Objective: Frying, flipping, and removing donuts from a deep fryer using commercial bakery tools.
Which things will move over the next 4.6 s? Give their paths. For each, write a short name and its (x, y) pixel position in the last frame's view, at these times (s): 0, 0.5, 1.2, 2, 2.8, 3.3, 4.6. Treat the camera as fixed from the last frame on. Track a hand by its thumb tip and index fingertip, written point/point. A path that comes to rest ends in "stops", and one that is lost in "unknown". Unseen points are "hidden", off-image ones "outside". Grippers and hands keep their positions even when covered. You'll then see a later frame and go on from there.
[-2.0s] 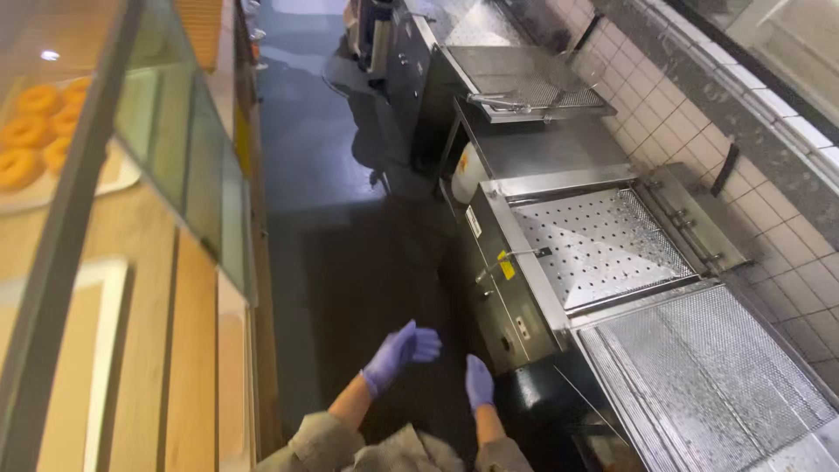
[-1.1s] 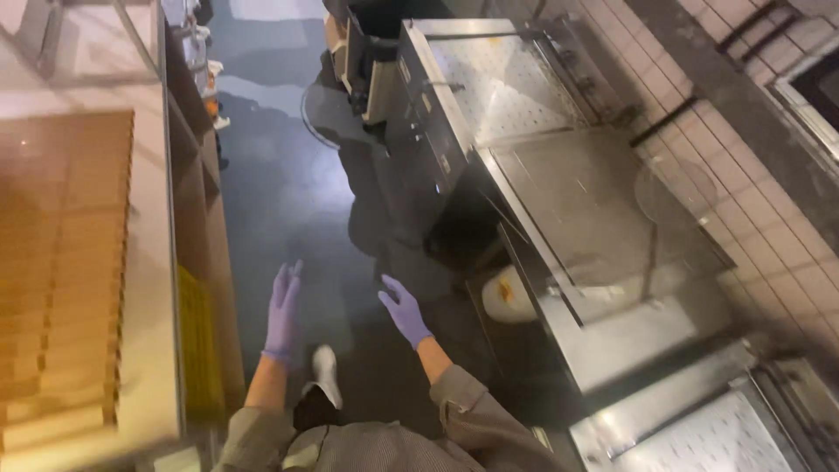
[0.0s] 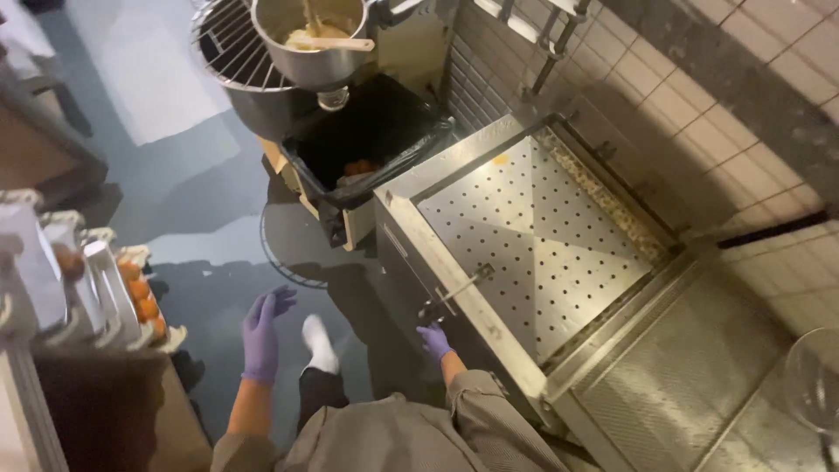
perforated metal fryer screen with handle: (535, 239) (535, 239) (643, 182) (750, 158) (646, 138) stops
long-handled wire mesh skimmer: (815, 393) (815, 393) (815, 393) (815, 393) (815, 393) (815, 393) (612, 244)
metal donut batter depositor with hopper and crank: (312, 39) (312, 39) (347, 24) (331, 8) stops
left hand: (269, 296)/(285, 288) (344, 136)/(338, 101) (338, 85)/(329, 47) (297, 181)/(275, 157) (430, 235)/(434, 225) (497, 317)/(501, 306) (394, 338)/(392, 318)
right hand: (416, 327)/(423, 322) (457, 333)/(453, 330) (664, 263)/(638, 270) (806, 110)/(815, 117) outside outside (591, 347)/(594, 352)

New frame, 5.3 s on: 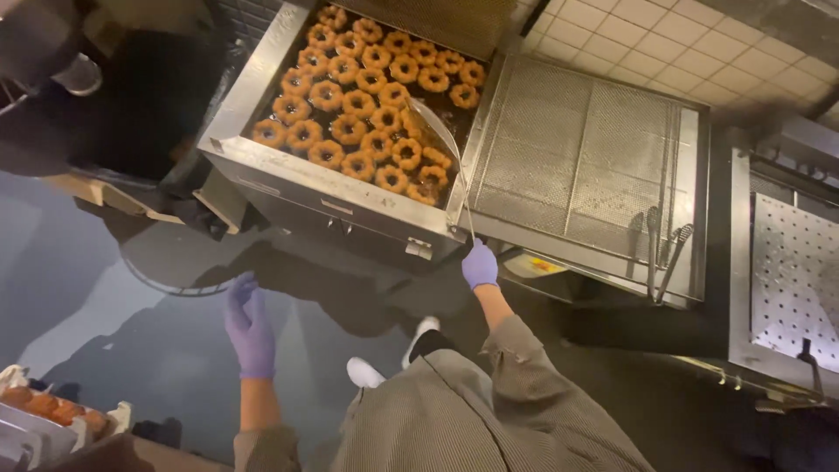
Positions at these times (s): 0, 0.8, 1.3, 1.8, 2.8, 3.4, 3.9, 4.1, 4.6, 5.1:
long-handled wire mesh skimmer: (446, 147) (434, 112) (432, 147) (430, 150) (392, 140) (506, 131) (428, 110) (357, 106) (400, 107) (435, 89)
scoop of fried ring donuts: hidden hidden hidden (374, 109) (376, 100) (505, 100) (589, 119) stops
scoop of fried ring donuts: hidden hidden hidden hidden hidden hidden hidden hidden (405, 58) (429, 64)
left hand: (258, 295)/(249, 275) (299, 191)/(289, 174) (285, 182)/(280, 167) (278, 184)/(273, 168) (267, 182)/(275, 185) (283, 172)/(286, 177) (290, 158)/(288, 137) (279, 160)/(277, 141) (239, 195)/(233, 177) (239, 217)/(233, 198)
right hand: (474, 249)/(475, 246) (474, 201)/(475, 202) (484, 241)/(486, 247) (487, 239)/(488, 239) (443, 217)/(444, 225) (507, 221)/(503, 222) (462, 203)/(465, 210) (424, 196)/(426, 201) (440, 158)/(439, 161) (447, 145)/(447, 147)

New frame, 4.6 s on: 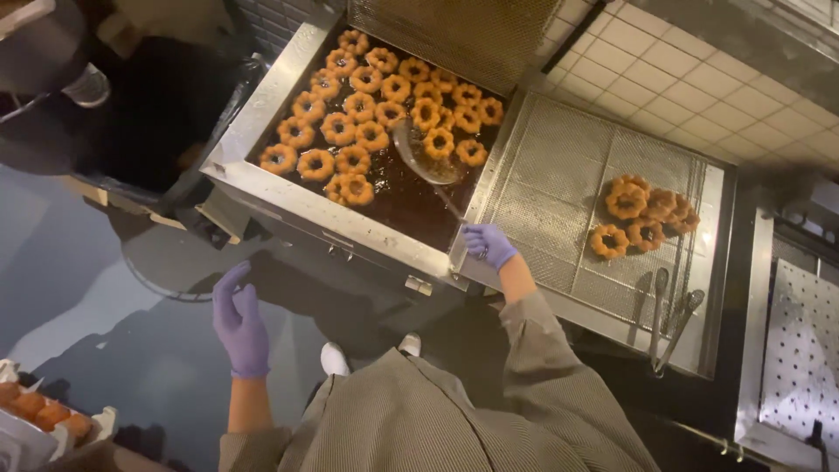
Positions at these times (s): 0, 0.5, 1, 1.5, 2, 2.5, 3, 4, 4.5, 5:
long-handled wire mesh skimmer: (430, 164) (467, 141) (484, 153) (530, 161) (473, 141) (396, 195) (329, 170) (461, 172) (357, 186) (411, 156)
scoop of fried ring donuts: (443, 121) (466, 122) (491, 131) (574, 181) stops
scoop of fried ring donuts: hidden hidden hidden hidden (342, 172) (342, 172) (311, 155) (542, 213) stops
scoop of fried ring donuts: hidden hidden hidden hidden hidden hidden hidden (377, 121) (377, 121) (401, 127)
left hand: (250, 290)/(246, 269) (247, 316)/(244, 295) (267, 253)/(269, 234) (277, 239)/(285, 225) (267, 252)/(273, 239) (219, 275)/(221, 259) (181, 289)/(185, 273) (260, 245)/(268, 233) (206, 271)/(211, 257) (148, 345)/(151, 329)
right hand: (466, 227)/(465, 231) (473, 204)/(472, 205) (481, 246)/(474, 249) (517, 265)/(518, 271) (490, 242)/(495, 240) (429, 279)/(428, 286) (380, 256)/(378, 263) (467, 292)/(466, 299) (409, 262)/(406, 266) (426, 220)/(423, 223)

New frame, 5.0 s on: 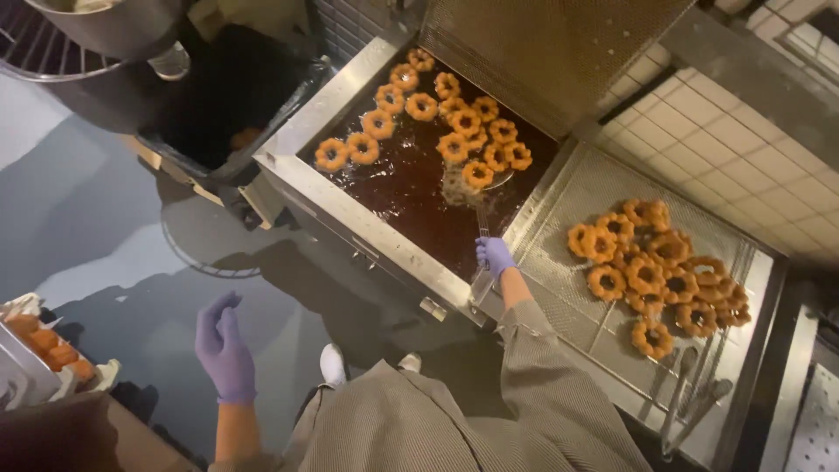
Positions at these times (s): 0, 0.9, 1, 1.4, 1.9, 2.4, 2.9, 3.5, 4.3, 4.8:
long-handled wire mesh skimmer: (478, 170) (526, 196) (575, 223) (627, 249) (475, 192) (485, 149) (396, 180) (385, 155) (570, 255) (490, 182)
scoop of fried ring donuts: (481, 142) (541, 171) (595, 208) (669, 258) (669, 258) hidden hidden hidden hidden hidden
scoop of fried ring donuts: hidden hidden hidden hidden (382, 145) (382, 145) (374, 151) (385, 139) (595, 261) (580, 241)
left hand: (228, 312)/(232, 297) (316, 252)/(326, 242) (334, 252)/(344, 240) (359, 252)/(369, 243) (324, 244)/(333, 235) (250, 274)/(255, 260) (210, 294)/(214, 280) (212, 288)/(218, 273) (318, 243)/(329, 234) (288, 246)/(297, 235)
right hand: (480, 236)/(477, 239) (499, 295)/(494, 298) (525, 324)/(520, 329) (584, 365)/(582, 371) (496, 287)/(495, 292) (486, 222)/(482, 223) (436, 253)/(436, 260) (413, 242)/(413, 247) (518, 334)/(514, 340) (486, 292)/(480, 293)

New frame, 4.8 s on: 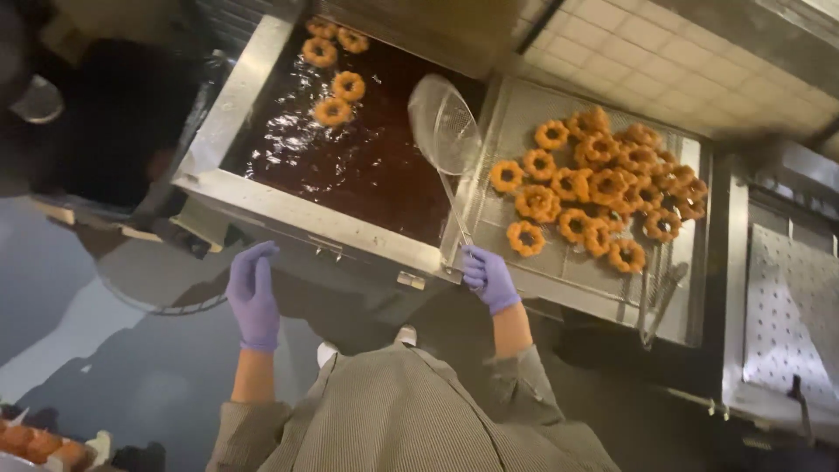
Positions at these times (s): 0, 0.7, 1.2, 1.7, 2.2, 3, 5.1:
long-handled wire mesh skimmer: (443, 142) (366, 77) (350, 65) (342, 45) (378, 52) (584, 189) hidden
scoop of fried ring donuts: (334, 66) (339, 53) (345, 55) (342, 40) (385, 53) (599, 188) hidden
left hand: (264, 262)/(269, 248) (213, 311)/(210, 294) (200, 296)/(201, 284) (204, 290)/(207, 281) (227, 252)/(231, 241) (352, 234)/(363, 225) (89, 172)/(87, 165)
right hand: (472, 248)/(467, 251) (386, 139)/(385, 137) (388, 150)/(386, 151) (374, 126)/(372, 126) (420, 191)/(416, 196) (560, 286)/(559, 289) (573, 125)/(572, 107)

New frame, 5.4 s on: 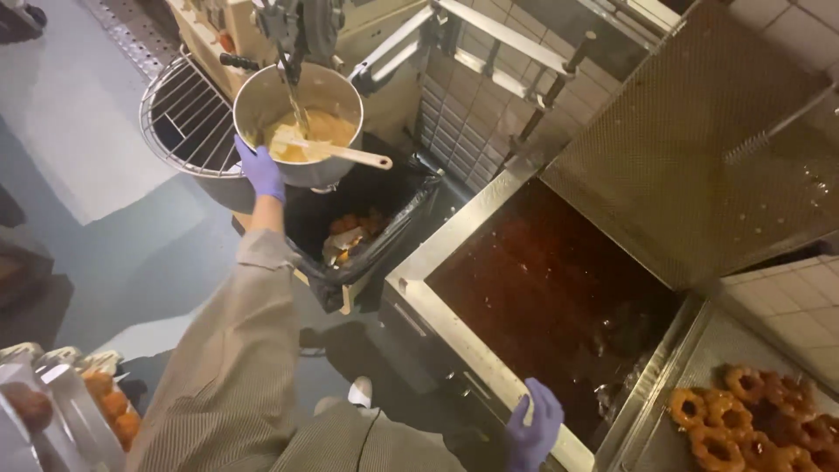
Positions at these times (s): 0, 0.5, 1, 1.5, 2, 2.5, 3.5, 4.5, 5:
metal donut batter depositor with hopper and crank: (299, 121) (380, 121) (430, 135) (524, 193) (696, 339) (811, 339) (823, 334) (803, 317) (769, 282)
left hand: (261, 142)/(241, 127) (384, 181)/(386, 172) (319, 48)/(299, 50) (420, 279)/(396, 275) (514, 323)/(522, 308) (644, 314)/(640, 293) (650, 313)/(646, 292) (637, 302)/(631, 287) (613, 311)/(615, 297)
right hand: (531, 399)/(535, 386) (494, 334)/(495, 322) (494, 325)/(491, 311) (463, 320)/(496, 290) (570, 397)/(575, 409) (790, 428)/(814, 438) (680, 418)/(696, 419) (657, 401)/(673, 413) (757, 378)/(760, 387)

